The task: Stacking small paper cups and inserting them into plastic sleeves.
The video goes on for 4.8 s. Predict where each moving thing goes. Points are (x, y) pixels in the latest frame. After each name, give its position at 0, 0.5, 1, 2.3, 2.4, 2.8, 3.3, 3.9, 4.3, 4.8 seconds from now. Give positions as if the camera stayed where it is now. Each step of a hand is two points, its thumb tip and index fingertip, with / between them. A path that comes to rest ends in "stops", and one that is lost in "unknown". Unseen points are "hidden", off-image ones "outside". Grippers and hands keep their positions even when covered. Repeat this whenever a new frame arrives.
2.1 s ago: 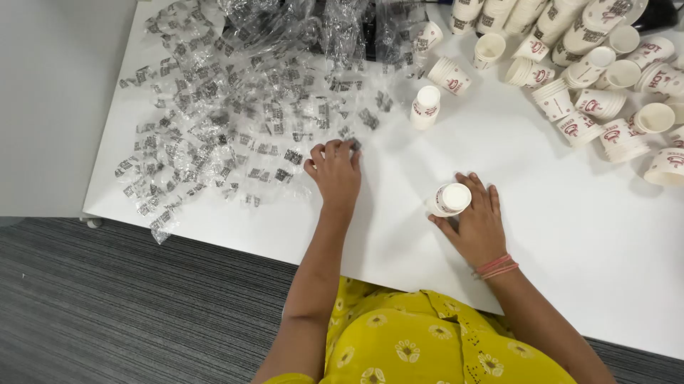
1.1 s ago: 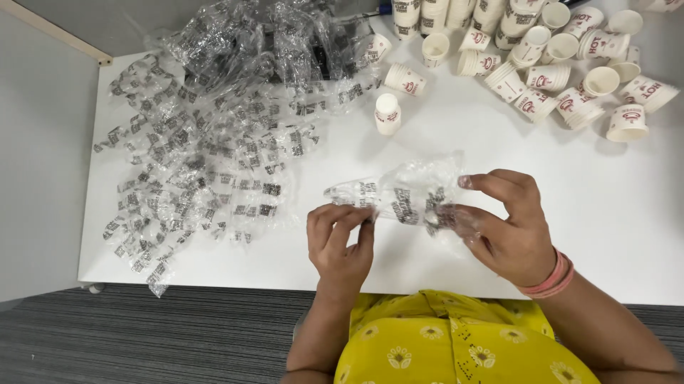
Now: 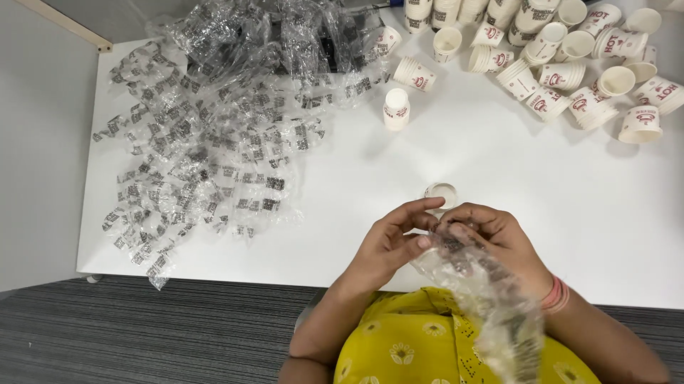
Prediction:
tall stack of paper cups: (440, 198) (440, 198) (440, 198) (467, 215) (470, 233) (465, 220) (448, 211) (440, 219) (435, 252) (430, 253)
clear printed plastic sleeve: (486, 299) (482, 191) (446, 189) (479, 212) (482, 230) (474, 218) (451, 204) (440, 219) (435, 252) (430, 256)
left hand: (429, 245)/(440, 206) (422, 183)/(427, 173) (418, 190)/(420, 186) (443, 211)/(436, 218) (445, 216)/(432, 224) (441, 204)/(419, 224) (436, 200)/(433, 213) (435, 212)/(437, 190) (441, 205)/(442, 198) (431, 207)/(432, 205)
right hand: (456, 230)/(439, 228) (475, 202)/(470, 190) (453, 203)/(456, 187) (502, 215)/(497, 205) (515, 236)/(509, 226) (504, 228)/(500, 222) (444, 242)/(445, 210) (447, 233)/(449, 217) (448, 223)/(438, 203) (444, 231)/(437, 219)

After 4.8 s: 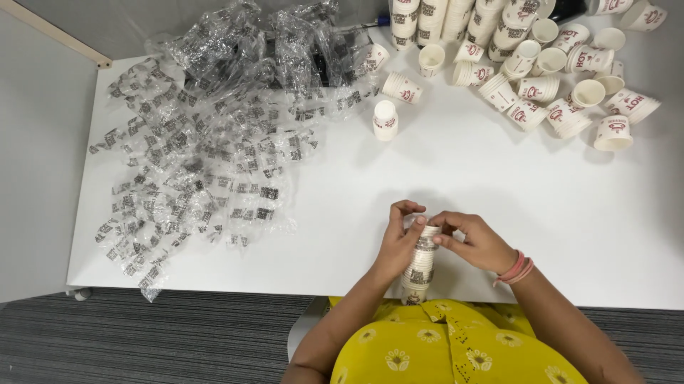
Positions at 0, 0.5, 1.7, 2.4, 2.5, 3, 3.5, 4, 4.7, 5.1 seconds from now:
tall stack of paper cups: (421, 261) (403, 210) (495, 179) (493, 178) (491, 179) (496, 184) (494, 177) (480, 181) (378, 176) (322, 101)
clear printed plastic sleeve: (421, 265) (403, 215) (495, 182) (494, 179) (492, 181) (496, 187) (493, 179) (480, 183) (378, 179) (322, 103)
bunch of clear plastic sleeves: (310, 53) (310, 53) (297, 43) (222, 42) (186, 34) stops
clear printed plastic sleeve: hidden hidden hidden (343, 55) (336, 52) (324, 44) (316, 56) (285, 106) (282, 95) (282, 95)
left hand: (422, 215)/(423, 214) (426, 224)/(415, 193) (368, 60)/(382, 31) (301, 92)/(308, 55) (328, 96)/(340, 61) (324, 78)/(336, 64) (325, 89)/(332, 76) (310, 155)/(305, 123) (392, 190)/(373, 160) (342, 114)/(317, 94)
right hand: (434, 239)/(428, 228) (428, 211)/(414, 207) (464, 191)/(478, 177) (462, 189)/(478, 172) (460, 190)/(474, 174) (462, 195)/(475, 178) (462, 188)/(473, 175) (452, 195)/(469, 174) (399, 209)/(393, 190) (429, 206)/(423, 198)

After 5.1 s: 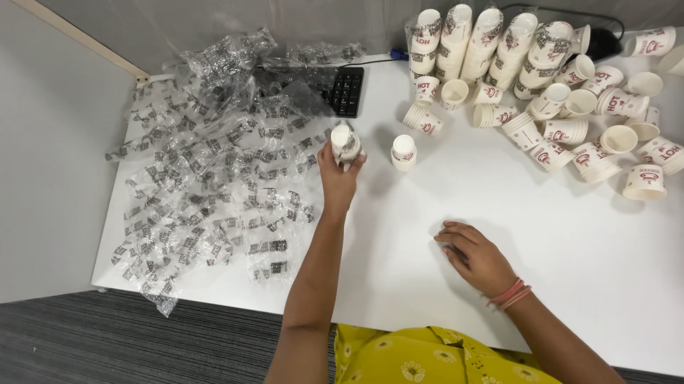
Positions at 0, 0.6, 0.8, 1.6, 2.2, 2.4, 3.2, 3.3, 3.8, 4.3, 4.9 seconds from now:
tall stack of paper cups: (344, 143) (392, 40) (388, 47) stops
clear printed plastic sleeve: (344, 145) (392, 42) (388, 48) stops
stack of white paper cups: (403, 153) (403, 153) (403, 153) (403, 153) (403, 153) (403, 153) (361, 154) (364, 155) (368, 154) (378, 157) (388, 180)
sleeved stack of paper cups: (544, 60) (544, 60) (544, 60) (529, 60) (499, 103) (491, 115) (384, 135) (377, 119) (384, 90) stops
short stack of paper cups: (422, 121) (422, 121) (422, 121) (422, 121) (422, 121) (422, 121) (422, 121) (422, 121) (422, 121) (422, 121) (513, 237)
short stack of paper cups: (454, 94) (454, 94) (454, 94) (454, 94) (454, 94) (454, 94) (454, 94) (454, 94) (412, 113) (437, 147) (477, 164)
short stack of paper cups: (493, 115) (493, 115) (493, 115) (493, 115) (460, 140) (454, 150) hidden hidden hidden hidden hidden
left hand: (362, 155)/(339, 135) (406, 61)/(389, 44) (392, 82)/(361, 53) (374, 156)/(371, 131) (377, 161)/(377, 133) (383, 164)/(379, 135) (376, 163)/(354, 143) (376, 163)/(354, 145) (379, 163)/(358, 141) (390, 167)/(370, 145) (401, 189)/(381, 167)
right hand: (445, 250)/(439, 241) (446, 248)/(441, 242) (446, 248)/(440, 240) (520, 66)/(553, 26) (492, 112)/(521, 72) (487, 129)/(508, 86) (388, 146)/(382, 115) (379, 134)/(375, 100) (403, 93)/(417, 60) (430, 162)/(428, 136) (427, 198)/(422, 183)

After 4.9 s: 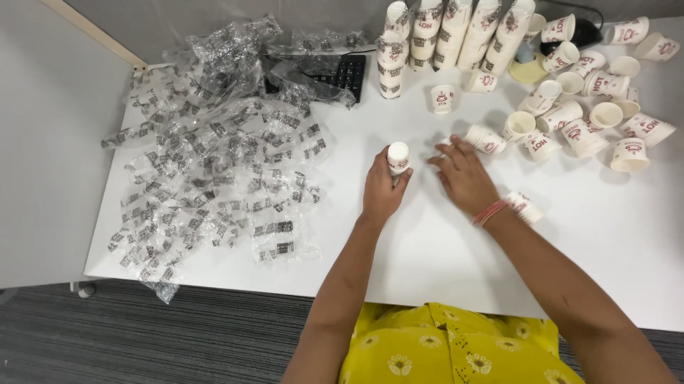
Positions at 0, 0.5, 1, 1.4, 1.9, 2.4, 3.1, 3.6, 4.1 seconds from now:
stack of white paper cups: (398, 159) (426, 196) (434, 201) (423, 190) (431, 202) (427, 202) (431, 209) (402, 189) (428, 209)
short stack of paper cups: (523, 207) (559, 168) stops
white paper cup with red print: hidden hidden hidden hidden (485, 191) (456, 196) (456, 196) (456, 196) hidden
white paper cup with red print: hidden hidden hidden hidden hidden hidden (445, 208) (502, 178) hidden
left hand: (410, 167)/(390, 146) (435, 209)/(421, 183) (440, 214)/(430, 191) (435, 204)/(422, 181) (444, 218)/(437, 189) (439, 220)/(421, 179) (445, 227)/(438, 196) (416, 200)/(406, 180) (438, 225)/(431, 194)
right hand: (436, 175)/(431, 160) (427, 201)/(427, 177) (449, 200)/(448, 181) (453, 215)/(449, 189) (483, 200)/(491, 173) (451, 214)/(457, 179) (443, 219)/(444, 193) (502, 184)/(520, 159) (444, 222)/(454, 181)

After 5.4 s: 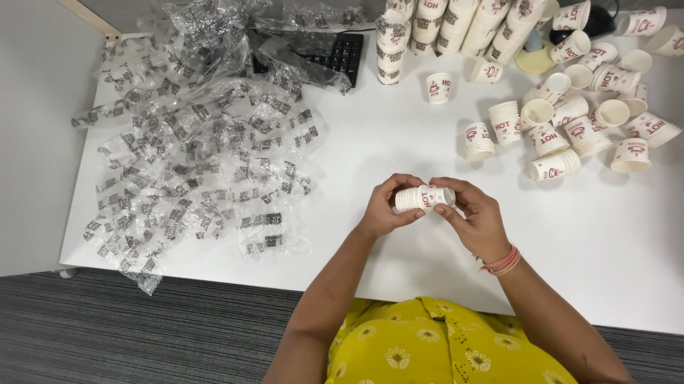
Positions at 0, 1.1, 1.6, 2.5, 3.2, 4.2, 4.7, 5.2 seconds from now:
stack of white paper cups: (417, 198) (409, 189) (413, 196) (420, 196) (419, 194) (426, 209) (421, 201) (415, 191)
left hand: (424, 213)/(419, 185) (416, 206)/(410, 177) (422, 213)/(422, 182) (424, 214)/(423, 181) (422, 209)/(419, 176) (432, 230)/(438, 192) (427, 219)/(429, 186) (422, 207)/(418, 175)
right hand: (435, 209)/(435, 183) (480, 195)/(485, 168) (454, 208)/(456, 180) (455, 216)/(457, 178) (456, 218)/(457, 181) (437, 234)/(426, 205) (457, 227)/(452, 203) (466, 216)/(453, 195)

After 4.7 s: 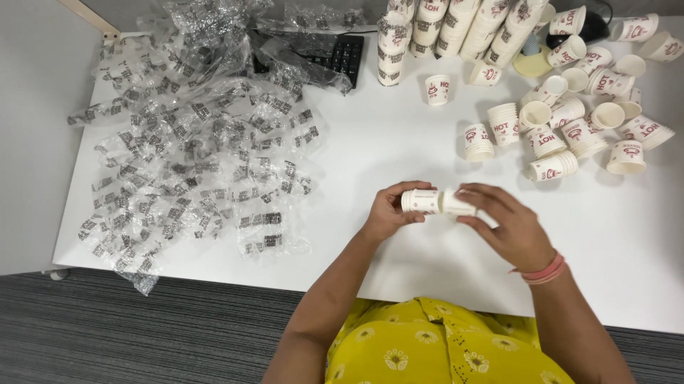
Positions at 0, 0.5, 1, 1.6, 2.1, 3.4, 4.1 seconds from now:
stack of white paper cups: (421, 201) (415, 190) (422, 201) (403, 185) (423, 208) (412, 190) (462, 208)
left hand: (427, 218)/(429, 186) (422, 206)/(418, 175) (426, 219)/(427, 184) (389, 199)/(400, 175) (413, 223)/(417, 192) (413, 201)/(410, 179) (470, 218)/(464, 187)
right hand: (457, 226)/(452, 202) (466, 216)/(453, 195) (432, 220)/(426, 183) (462, 222)/(453, 203) (433, 228)/(423, 209) (460, 215)/(456, 192) (458, 226)/(463, 175)

